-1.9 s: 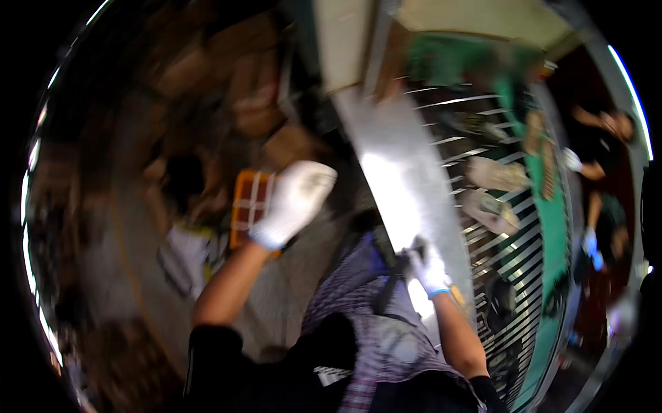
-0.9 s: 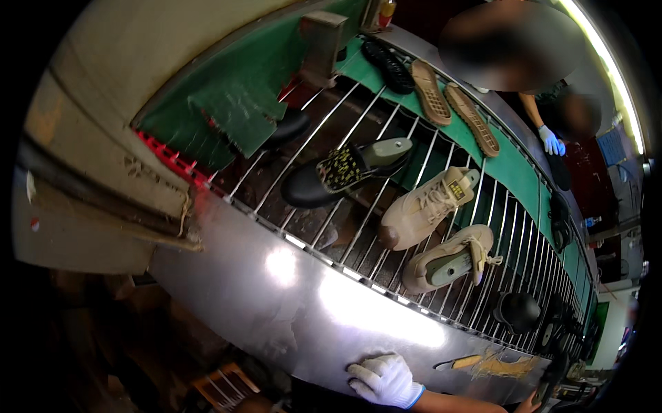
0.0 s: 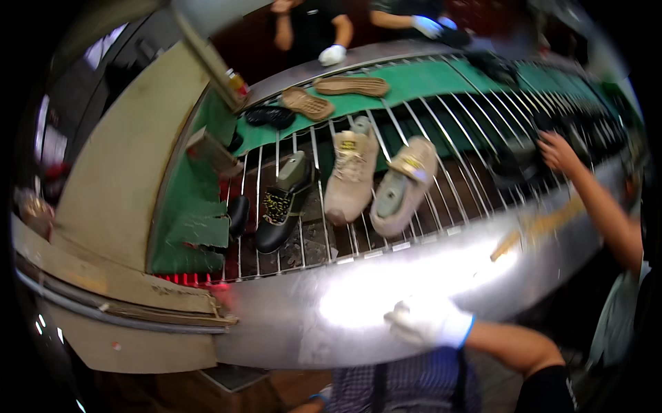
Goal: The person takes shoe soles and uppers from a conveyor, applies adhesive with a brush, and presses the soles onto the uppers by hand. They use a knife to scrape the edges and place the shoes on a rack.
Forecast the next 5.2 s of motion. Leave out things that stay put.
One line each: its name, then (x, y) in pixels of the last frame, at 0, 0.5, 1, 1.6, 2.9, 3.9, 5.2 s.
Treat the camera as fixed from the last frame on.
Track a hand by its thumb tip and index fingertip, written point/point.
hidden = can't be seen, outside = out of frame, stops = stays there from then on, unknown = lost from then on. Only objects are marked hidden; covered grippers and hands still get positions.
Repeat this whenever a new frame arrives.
wooden-handled knife: (502, 248) (502, 248) (487, 257) (493, 263) (490, 263) (489, 259) (479, 274)
left hand: (352, 373)/(351, 368) (326, 365)/(325, 355) (336, 318)/(333, 308) (348, 326)/(344, 318) (342, 323)/(339, 317) (342, 327)/(340, 323) (332, 325)/(330, 319)
right hand: (399, 331)/(392, 317) (430, 296)/(421, 279) (486, 260)/(495, 246) (490, 279)/(498, 265) (485, 276)/(494, 264) (491, 275)/(498, 264) (372, 257)/(369, 246)

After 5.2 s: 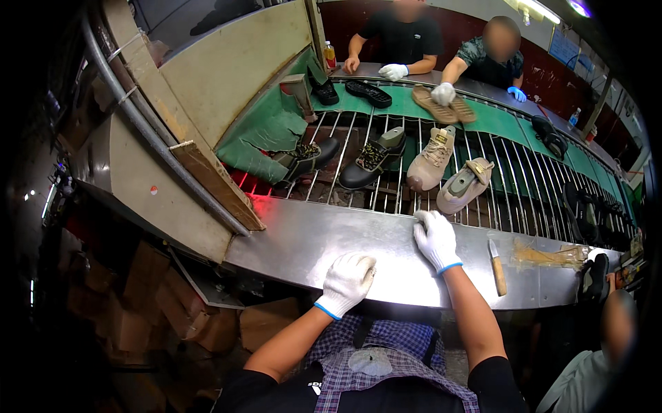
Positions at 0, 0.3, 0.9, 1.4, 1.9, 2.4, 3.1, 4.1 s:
left hand: (370, 270)/(371, 264) (370, 270)/(370, 263) (364, 270)/(366, 264) (360, 269)/(363, 264) (360, 266)/(361, 262) (359, 271)/(358, 264) (355, 268)/(355, 262) (347, 265)/(347, 258)
right hand: (418, 225)/(418, 216) (421, 202)/(421, 197) (419, 199)/(416, 195) (413, 201)/(411, 195) (412, 201)/(411, 196) (408, 209)/(407, 203) (383, 197)/(380, 192) (377, 195)/(374, 190)

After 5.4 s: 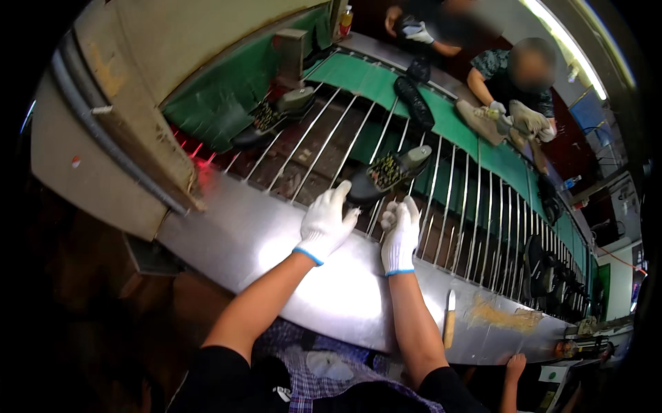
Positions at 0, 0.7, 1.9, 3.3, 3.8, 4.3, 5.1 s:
black rubber sole: (414, 103) (408, 99) (356, 249) (373, 209) (364, 223) (351, 258) (301, 261)
black rubber sole: hidden (304, 49) (304, 49) (300, 54) (300, 86) (258, 230) (244, 226)
black shoe upper with yellow laces: (387, 173) (387, 173) (387, 173) (387, 173) (387, 173) (387, 173) (408, 180)
left hand: (352, 212)/(343, 186) (354, 208)/(340, 183) (351, 201)/(347, 185) (307, 51)/(303, 52) (285, 68)/(295, 58) (269, 292)/(263, 282) (237, 291)/(221, 267)
right hand: (402, 202)/(407, 193) (422, 138)/(432, 113) (366, 227)/(381, 208) (380, 218)/(386, 206) (388, 213)/(393, 201) (370, 254)/(392, 237) (426, 188)/(418, 145)

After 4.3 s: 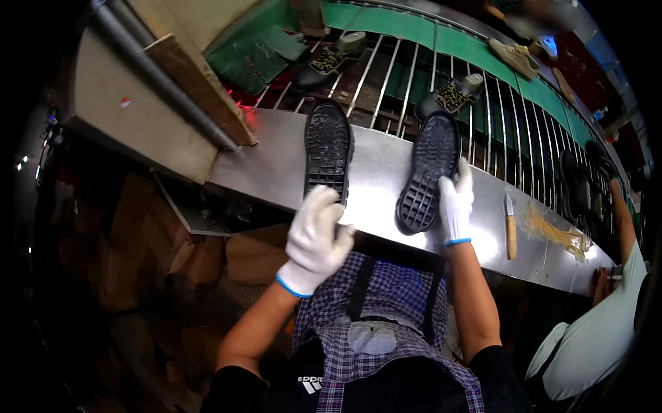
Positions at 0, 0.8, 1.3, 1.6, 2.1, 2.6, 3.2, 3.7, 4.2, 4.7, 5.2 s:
black rubber sole: (428, 172) (381, 177) (381, 177) (381, 177) (381, 177) (381, 177) (370, 184) (422, 255) (429, 286) (416, 275) (409, 283)
black rubber sole: (328, 155) (311, 157) stops
black shoe upper with yellow laces: (449, 97) (453, 103) (477, 128) (476, 131) (517, 154) (454, 272) (531, 261) (458, 302) (423, 326) stops
left hand: (348, 224)/(342, 210) (313, 227)/(293, 200) (363, 238)/(349, 209) (364, 226)/(356, 196) (453, 216)/(437, 142) (455, 251)/(453, 248) (386, 127)/(365, 106) (433, 203)/(449, 189) (434, 316)/(454, 259) (431, 325)/(458, 255) (433, 322)/(465, 265)
right hand: (440, 176)/(456, 158) (475, 111)/(457, 71) (491, 136)/(480, 99) (475, 151)/(463, 126) (506, 179)/(526, 131) (475, 264)/(453, 246) (531, 254)/(496, 234) (487, 292)/(439, 285) (453, 318)/(425, 304) (442, 318)/(421, 306) (444, 314)/(416, 303)

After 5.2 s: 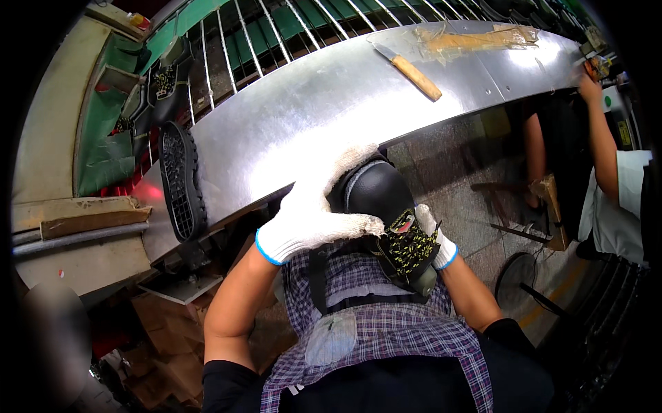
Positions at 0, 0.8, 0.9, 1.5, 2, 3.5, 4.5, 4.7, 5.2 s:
black rubber sole: (350, 201) (350, 170) (344, 158) (330, 211) (323, 230) (367, 205) (365, 217) (339, 200) (358, 200)
black shoe upper with yellow laces: (393, 229) (393, 212) (387, 210) (374, 233) (383, 249) (331, 239) (328, 258) (320, 251) (326, 244)
left hand: (378, 233)/(370, 148) (391, 207)/(357, 101) (388, 202)/(340, 78) (346, 265)/(326, 201) (342, 228)/(354, 165) (303, 209)/(297, 157) (315, 160)/(309, 163) (269, 161)/(279, 152) (259, 154)/(263, 128)
right hand: (418, 201)/(383, 210) (424, 192)/(379, 194) (426, 192)/(375, 192) (352, 195)/(327, 125) (393, 198)/(371, 138) (310, 163)/(314, 159) (364, 235)/(350, 185) (388, 259)/(348, 211) (303, 180)/(305, 121)

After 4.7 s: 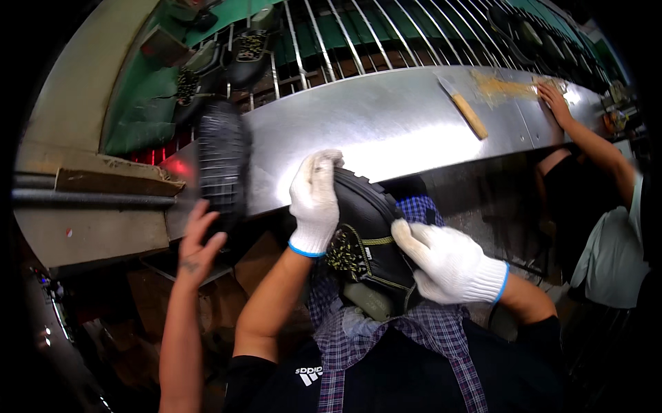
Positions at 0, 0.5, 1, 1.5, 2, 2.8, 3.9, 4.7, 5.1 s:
black rubber sole: (388, 209) (410, 211) (459, 218) (402, 253) (397, 285) (389, 269) (408, 86) (437, 81) (462, 84)
black shoe upper with yellow laces: (367, 250) (375, 244) (408, 264) (395, 207) (388, 223) (375, 214) (322, 100) (378, 98) (423, 93)
left hand: (334, 161)/(340, 155) (331, 153)/(336, 130) (329, 185)/(369, 190) (392, 156)/(405, 174) (386, 167)/(396, 166) (392, 234)/(353, 183) (331, 147)/(303, 41) (403, 159)/(361, 62) (426, 151)/(391, 63)
right hand: (422, 265)/(400, 218) (373, 185)/(375, 134) (436, 290)/(458, 129) (399, 267)/(403, 214) (384, 257)/(410, 180) (374, 238)/(376, 178) (435, 113)/(421, 28) (466, 108)/(411, 35) (485, 93)/(434, 44)

